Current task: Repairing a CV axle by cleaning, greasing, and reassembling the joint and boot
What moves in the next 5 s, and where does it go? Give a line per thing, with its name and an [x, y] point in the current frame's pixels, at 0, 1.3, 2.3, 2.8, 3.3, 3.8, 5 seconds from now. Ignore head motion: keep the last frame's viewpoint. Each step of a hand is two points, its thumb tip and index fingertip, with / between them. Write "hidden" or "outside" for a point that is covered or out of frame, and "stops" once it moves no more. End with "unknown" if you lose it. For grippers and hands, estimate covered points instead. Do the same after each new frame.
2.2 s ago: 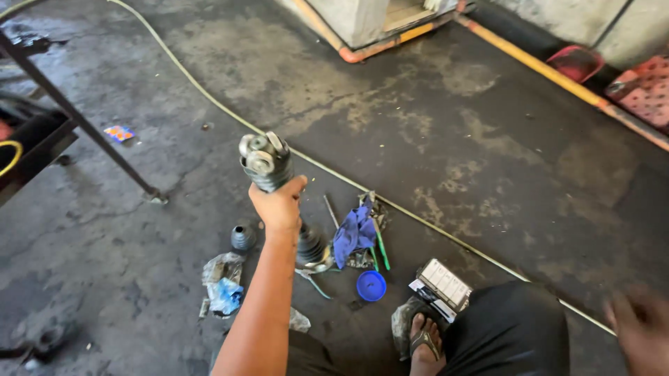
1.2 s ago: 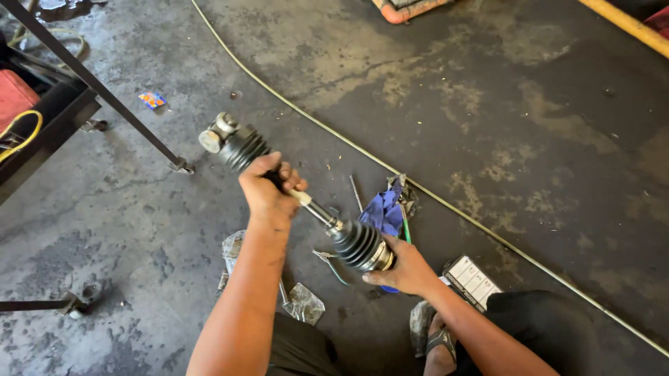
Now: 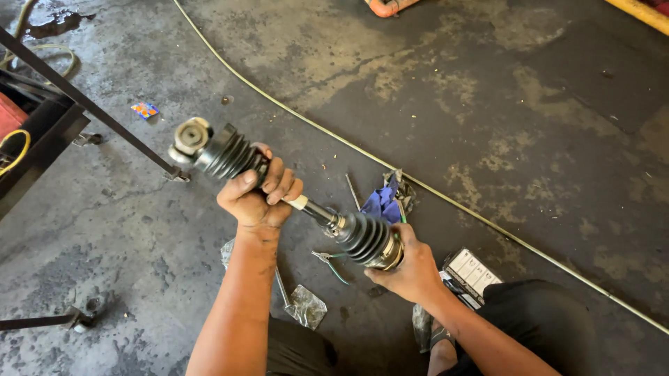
CV axle with black rubber boots: [293, 200] [326, 210] [314, 201] [336, 200] [341, 201] [339, 199] [335, 200]
left hand: [251, 180]/[263, 154] [335, 177]/[322, 190] [340, 189]/[320, 171] [364, 197]/[341, 176] [366, 200]/[340, 182] [365, 197]/[341, 180] [359, 201]/[338, 185]
right hand: [366, 274]/[388, 231] [361, 290]/[360, 256] [404, 238]/[403, 211] [541, 193]/[551, 166] outside unknown

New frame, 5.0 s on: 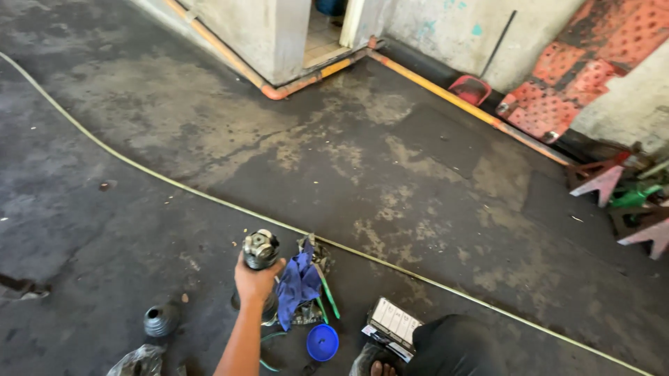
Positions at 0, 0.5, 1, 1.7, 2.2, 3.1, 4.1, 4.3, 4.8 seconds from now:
CV axle with black rubber boots: [258, 265] [263, 266] [267, 266] [292, 265] [291, 259] [295, 260] [293, 265] [289, 266] [286, 267]
left hand: [283, 264]/[260, 250] [284, 264]/[264, 252] [294, 264]/[269, 247] [312, 278]/[292, 252] [305, 282]/[286, 250] [312, 286]/[295, 252] [314, 283]/[299, 254] stops

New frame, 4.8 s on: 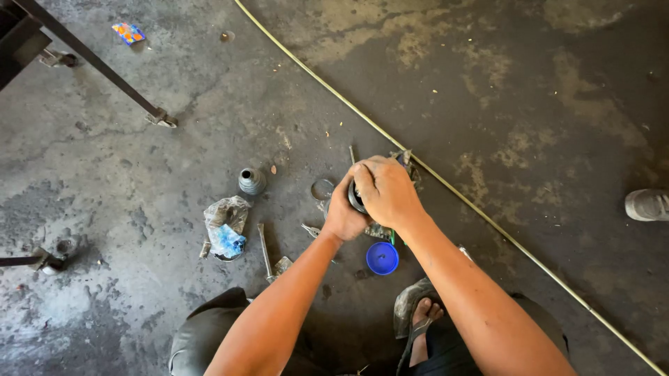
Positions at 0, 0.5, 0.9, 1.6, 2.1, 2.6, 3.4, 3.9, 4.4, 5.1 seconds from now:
CV axle with black rubber boots: [359, 195] [359, 196] [364, 196] [371, 192] [360, 195] [349, 209] [340, 193] [358, 195] [349, 185] [354, 186]
left hand: [383, 214]/[372, 180] [383, 214]/[371, 187] [379, 219]/[368, 182] [388, 211]/[367, 172] [379, 215]/[371, 187] [353, 226]/[349, 201] [368, 209]/[353, 185] [380, 218]/[365, 183] [375, 203]/[357, 175] [362, 206]/[357, 193]
right hand: [358, 167]/[350, 174] [358, 169]/[350, 173] [369, 154]/[348, 159] [394, 139]/[366, 155] [356, 160]/[349, 172] [336, 174]/[329, 175] [339, 165]/[334, 173] [357, 156]/[351, 167] [373, 177]/[364, 159] [375, 202]/[369, 154]

